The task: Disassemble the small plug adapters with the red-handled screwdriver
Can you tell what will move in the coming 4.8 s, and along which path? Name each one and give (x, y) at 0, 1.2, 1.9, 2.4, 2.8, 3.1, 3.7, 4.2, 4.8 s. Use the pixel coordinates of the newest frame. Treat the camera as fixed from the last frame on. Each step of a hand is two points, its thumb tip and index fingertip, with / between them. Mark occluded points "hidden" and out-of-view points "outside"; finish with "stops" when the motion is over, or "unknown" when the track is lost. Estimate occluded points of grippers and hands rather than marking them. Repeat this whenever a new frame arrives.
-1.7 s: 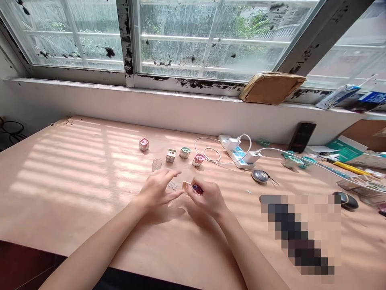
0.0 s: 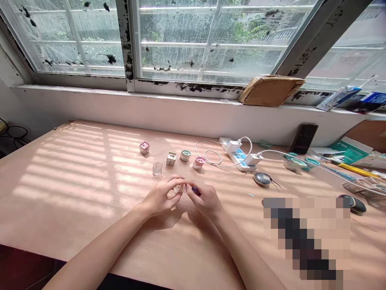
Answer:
small clear plastic insert with metal part: (179, 188) (185, 192) (185, 189) (183, 185) (183, 184) (182, 183) (181, 179) (179, 180) (180, 182)
small white plastic cap: hidden (179, 186) (177, 184) (174, 183) stops
left hand: (179, 192)/(187, 182) (187, 192)/(187, 180) (187, 192)/(183, 179) (186, 191)/(180, 178) (184, 189)/(179, 177) (183, 188)/(180, 177) (183, 187)/(174, 176) (182, 186)/(175, 176) (182, 188)/(178, 178)
right hand: (187, 186)/(186, 192) (187, 185)/(198, 199) (187, 180)/(196, 196) (183, 188)/(182, 184) (184, 188)/(182, 181) (184, 188)/(182, 180) (186, 187)/(185, 174) (185, 188)/(183, 178) (185, 188)/(182, 179)

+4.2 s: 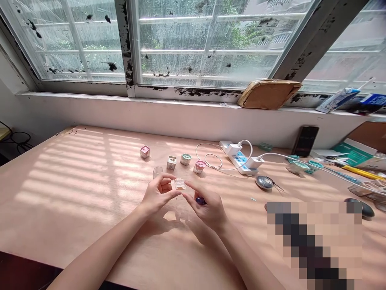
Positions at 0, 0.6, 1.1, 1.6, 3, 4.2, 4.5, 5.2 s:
red and blue handled screwdriver: (200, 200) (198, 201) (194, 204) (195, 205) (190, 198) (185, 204) (187, 203) (189, 200)
small clear plastic insert with metal part: (179, 184) (180, 186) (182, 195) (181, 194) (163, 185) (164, 187) (165, 188) (168, 189)
left hand: (182, 191)/(175, 180) (182, 192)/(178, 182) (184, 198)/(182, 187) (184, 197)/(183, 188) (168, 176)/(164, 178) (167, 175)/(164, 176) (169, 178)/(166, 178) (172, 184)/(169, 185)
right hand: (186, 193)/(183, 183) (186, 193)/(183, 184) (187, 196)/(178, 189) (188, 196)/(179, 192) (184, 193)/(180, 197) (179, 199)/(176, 206) (181, 197)/(180, 207) (184, 193)/(184, 204)

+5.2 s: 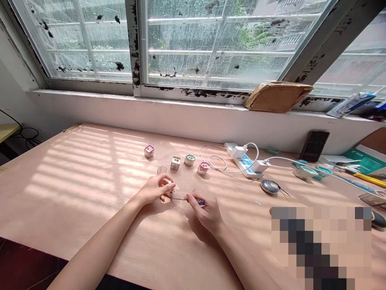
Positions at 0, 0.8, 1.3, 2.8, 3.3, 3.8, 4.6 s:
red and blue handled screwdriver: (193, 201) (192, 198) (192, 199) (207, 193) stops
small clear plastic insert with metal part: (171, 188) (172, 189) (173, 179) (182, 197) (182, 196) (182, 195) (181, 193)
left hand: (176, 184)/(173, 185) (176, 185)/(173, 186) (174, 182)/(169, 175) (181, 201)/(185, 191) (181, 200)/(184, 197) (180, 198)/(183, 197) (177, 198)/(180, 199)
right hand: (189, 194)/(188, 205) (187, 193)/(186, 202) (186, 193)/(185, 202) (207, 181)/(207, 192) stops

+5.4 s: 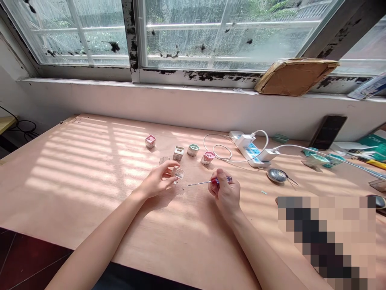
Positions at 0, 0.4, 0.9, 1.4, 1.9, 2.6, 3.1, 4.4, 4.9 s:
red and blue handled screwdriver: (213, 181) (209, 176) (214, 197) (208, 200) (208, 198) (222, 176) (212, 183) stops
right hand: (218, 168)/(214, 179) (211, 169)/(207, 173) (213, 197)/(210, 194) (207, 202)/(203, 199) (207, 200)/(203, 197) (224, 178)/(218, 173) (215, 182)/(213, 182) stops

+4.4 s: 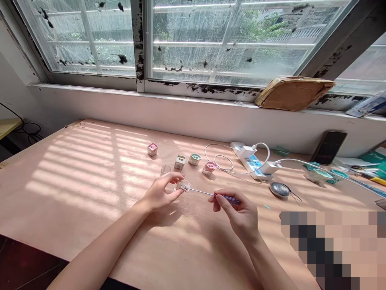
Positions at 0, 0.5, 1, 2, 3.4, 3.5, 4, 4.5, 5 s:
red and blue handled screwdriver: (216, 195) (215, 195) (215, 194) (219, 191) (217, 198) (216, 198) (209, 201) stops
small clear plastic insert with metal part: (185, 185) (185, 187) (185, 186) (185, 186) (186, 196) (186, 197) (182, 196) stops
left hand: (182, 190)/(183, 179) (183, 190)/(185, 181) (181, 189)/(184, 189) (181, 188)/(183, 190) (184, 199)/(187, 194) (184, 200)/(187, 195) (180, 199)/(183, 195) stops
right hand: (218, 195)/(215, 195) (216, 194)/(214, 195) (215, 193)/(213, 195) (221, 188)/(220, 191) (216, 192)/(216, 197) (215, 194)/(215, 198) (207, 201)/(210, 201) (206, 198)/(209, 201) (205, 198)/(211, 205)

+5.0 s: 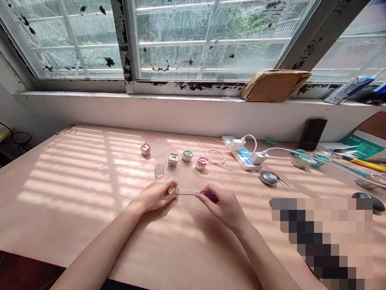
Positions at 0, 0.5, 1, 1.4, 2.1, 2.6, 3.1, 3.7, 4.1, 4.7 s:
red and blue handled screwdriver: (200, 194) (199, 193) (199, 192) (199, 193) (199, 193) (199, 194) (199, 193) (210, 189) (195, 188) (191, 190)
small clear plastic insert with metal part: (176, 192) (175, 192) (175, 192) (176, 192) (175, 193) (176, 193) (176, 189) (175, 185) (169, 177) (168, 177)
right hand: (197, 192)/(203, 198) (197, 191)/(202, 196) (199, 192)/(200, 192) (198, 192)/(201, 194) (198, 192)/(203, 195) (198, 191)/(204, 196) (199, 193)/(203, 195) (209, 187)/(211, 190) (194, 189)/(194, 190) (190, 191)/(190, 192)

